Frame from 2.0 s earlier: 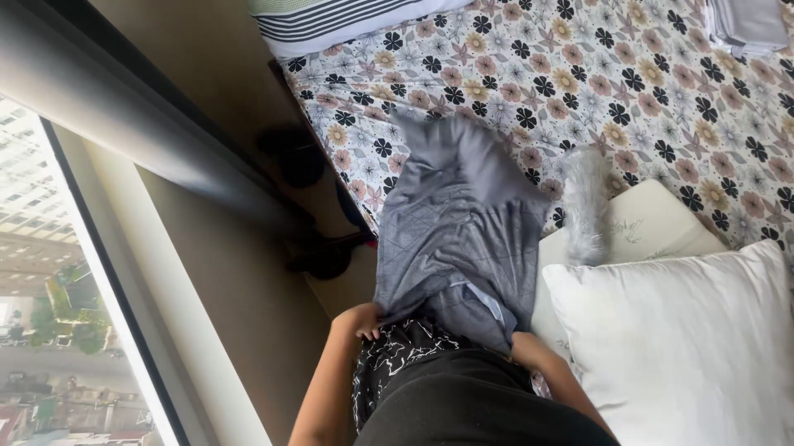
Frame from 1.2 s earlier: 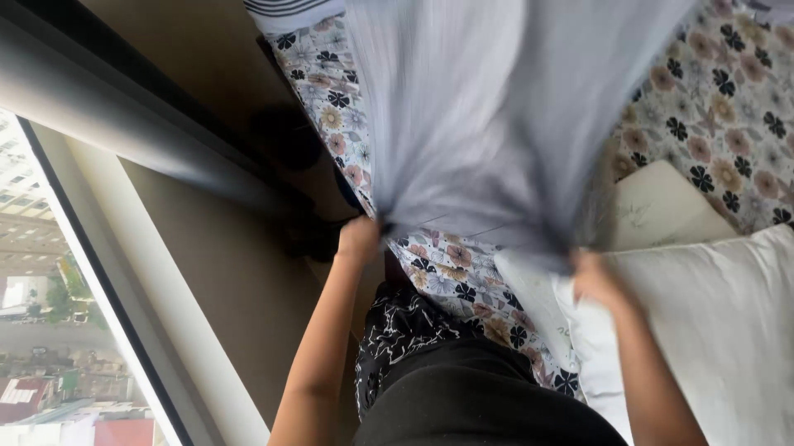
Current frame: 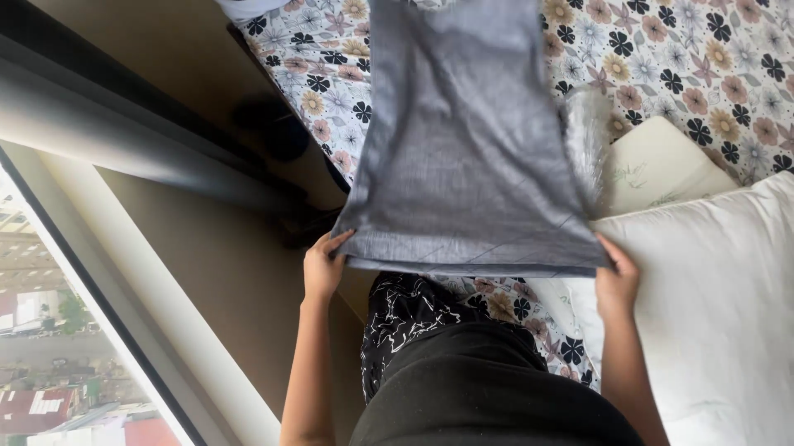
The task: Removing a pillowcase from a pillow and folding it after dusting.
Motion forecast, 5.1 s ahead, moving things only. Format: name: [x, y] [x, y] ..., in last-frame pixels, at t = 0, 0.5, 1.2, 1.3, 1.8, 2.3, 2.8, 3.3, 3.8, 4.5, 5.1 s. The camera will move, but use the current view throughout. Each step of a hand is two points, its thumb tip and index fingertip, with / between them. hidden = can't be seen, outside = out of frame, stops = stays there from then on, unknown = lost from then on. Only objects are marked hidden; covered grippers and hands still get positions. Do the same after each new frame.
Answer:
gray pillowcase: [462, 149] [450, 146] [450, 150] [448, 138] [483, 184] [493, 204] [502, 230] [502, 251] [518, 227] [456, 200] [462, 199]
left hand: [342, 254]/[351, 228] [449, 280]/[435, 235] [494, 221]/[492, 220] [503, 215]/[499, 213] [561, 317]/[566, 314] [520, 254]/[491, 204] [571, 329]/[581, 327] [517, 213]/[499, 207] [336, 156]/[340, 175] [465, 213]/[450, 189] [451, 142]/[465, 149]
right hand: [596, 254]/[599, 232] [522, 252]/[524, 242] [519, 254]/[535, 244] [492, 263]/[497, 255] [482, 233]/[484, 220] [504, 253]/[505, 244] [495, 225]/[496, 216] [508, 218]/[506, 211] [729, 228]/[724, 221] [546, 186]/[545, 175] [500, 221]/[524, 187]

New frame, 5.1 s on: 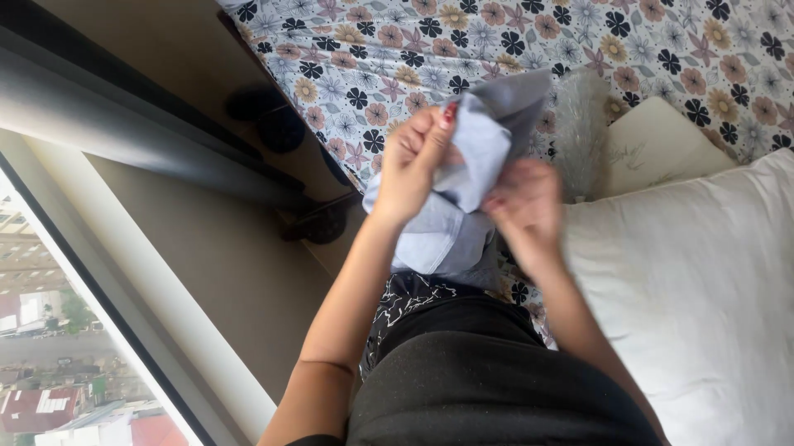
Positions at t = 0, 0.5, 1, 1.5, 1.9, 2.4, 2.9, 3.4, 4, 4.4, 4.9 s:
gray pillowcase: [459, 180] [419, 137] [425, 167] [458, 194] [458, 175] [482, 203] [499, 187] [498, 194] [474, 204] [474, 177] [471, 183]
left hand: [445, 120]/[460, 126] [346, 86]/[372, 67] [402, 141]/[429, 131] [420, 175]/[410, 164] [470, 207]/[464, 190] [429, 172]/[435, 158] [494, 225]/[507, 201] [502, 231]/[500, 187] [473, 193]/[491, 185] [492, 200]/[499, 184] [493, 192]/[472, 156]
right hand: [498, 201]/[521, 166] [482, 224]/[492, 203] [465, 205]/[464, 193] [522, 172]/[522, 164] [568, 144]/[570, 146] [577, 157]/[542, 152] [598, 145]/[560, 136] [601, 133]/[582, 125] [561, 144]/[560, 143] [521, 207]/[523, 192] [545, 199]/[533, 187]

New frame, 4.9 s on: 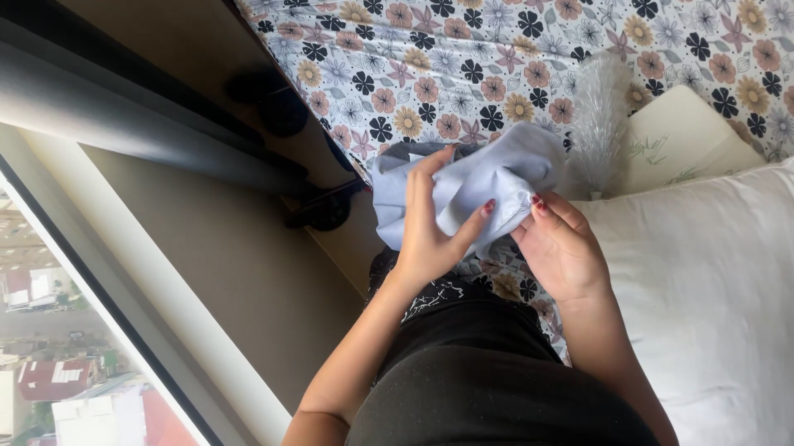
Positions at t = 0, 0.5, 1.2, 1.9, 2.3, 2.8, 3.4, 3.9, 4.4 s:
gray pillowcase: [465, 192] [445, 184] [437, 188] [416, 190] [471, 128] [461, 194] [450, 187] [450, 189] [447, 196]
left hand: [487, 203]/[466, 165] [482, 216]/[484, 199] [449, 201]/[450, 194] [323, 166]/[327, 160] [269, 53]/[279, 58] [402, 167]/[408, 170] [459, 199]/[454, 215] [437, 171]/[430, 182] [461, 205]/[448, 201]
right hand: [542, 209]/[530, 197] [506, 210]/[495, 199] [479, 210]/[491, 177] [472, 216]/[468, 213] [730, 141]/[717, 149] [494, 244]/[493, 240] [479, 229]/[470, 220] [469, 226]/[467, 216] [477, 215]/[477, 200]

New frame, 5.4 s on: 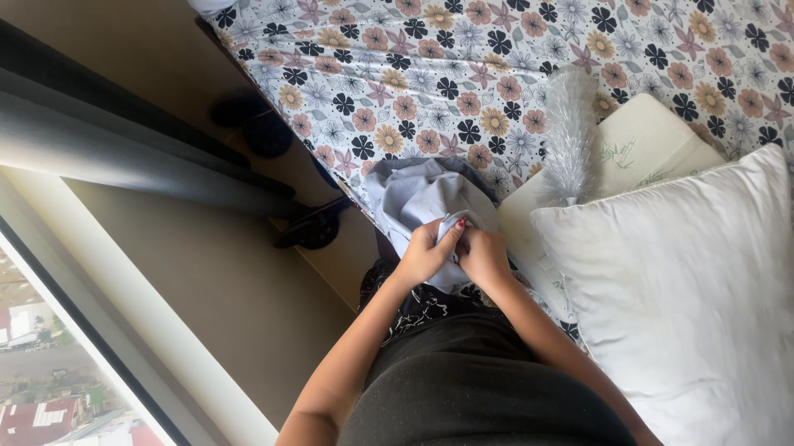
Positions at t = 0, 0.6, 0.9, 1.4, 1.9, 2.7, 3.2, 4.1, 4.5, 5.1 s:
gray pillowcase: [432, 208] [432, 210] [431, 210] [438, 221] [434, 217] [438, 213] [437, 230] [474, 223] [469, 225] [453, 157]
left hand: [461, 227]/[464, 236] [453, 217]/[456, 223] [453, 215]/[452, 223] [427, 214]/[415, 222] [457, 227]/[458, 211] [465, 231]/[447, 196] [374, 225]/[362, 166] [348, 263]/[355, 192] [342, 225]/[331, 215] [287, 99]/[282, 101]
right hand: [457, 239]/[462, 239] [455, 247]/[452, 238] [454, 252]/[451, 246] [489, 226]/[487, 221] [482, 225]/[476, 220] [481, 226]/[478, 218] [523, 217]/[508, 222] [705, 209]/[696, 199] [653, 219]/[644, 205] [614, 108]/[609, 99]

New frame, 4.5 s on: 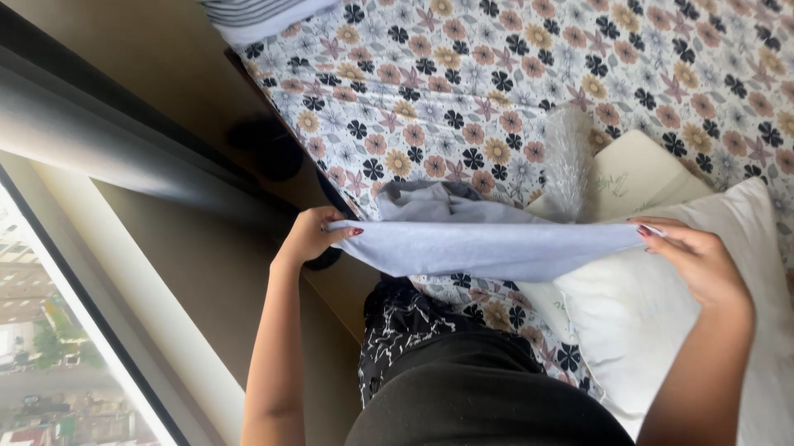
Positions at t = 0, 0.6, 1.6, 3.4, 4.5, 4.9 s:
gray pillowcase: [478, 239] [464, 175] [479, 130] [486, 214] [481, 152] [471, 159]
left hand: [354, 235]/[344, 226] [309, 115]/[303, 117] [322, 84]/[329, 99] [293, 262]/[293, 275] [332, 121]/[339, 125] [362, 126]/[369, 137]
right hand: [652, 239]/[643, 226] [615, 135]/[610, 127] [651, 122]/[648, 119] [737, 304]/[718, 310] [641, 155]/[633, 144] [578, 151]/[566, 146]

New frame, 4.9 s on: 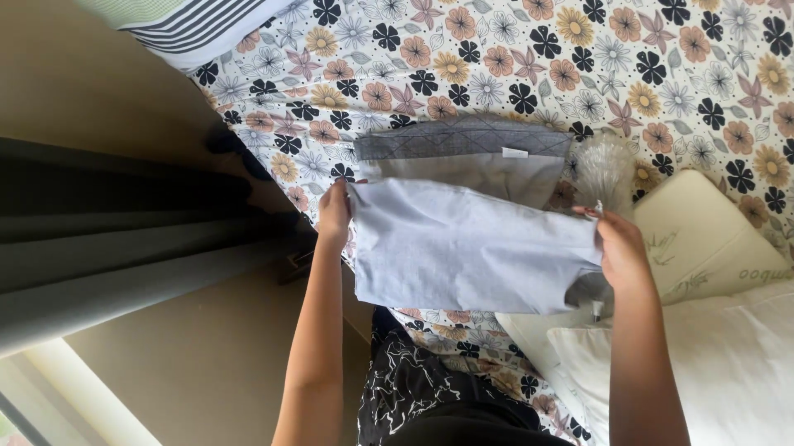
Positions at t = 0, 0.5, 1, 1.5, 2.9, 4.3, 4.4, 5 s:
gray pillowcase: [469, 223] [461, 205] [462, 205] [484, 208] [505, 283] [527, 294] [536, 290] [516, 293]
left hand: [340, 181]/[351, 191] [371, 144]/[368, 134] [377, 149]/[372, 127] [381, 154]/[378, 151] [410, 441]/[416, 434] [373, 375]/[366, 372] [382, 375]/[376, 370] [370, 370]/[353, 355]
right hand: [595, 219]/[581, 211] [516, 171]/[529, 160] [523, 147]/[537, 130] [563, 170]/[572, 170] [571, 243]/[577, 212] [670, 191]/[679, 177] [676, 184]/[684, 167] [626, 236]/[644, 199]

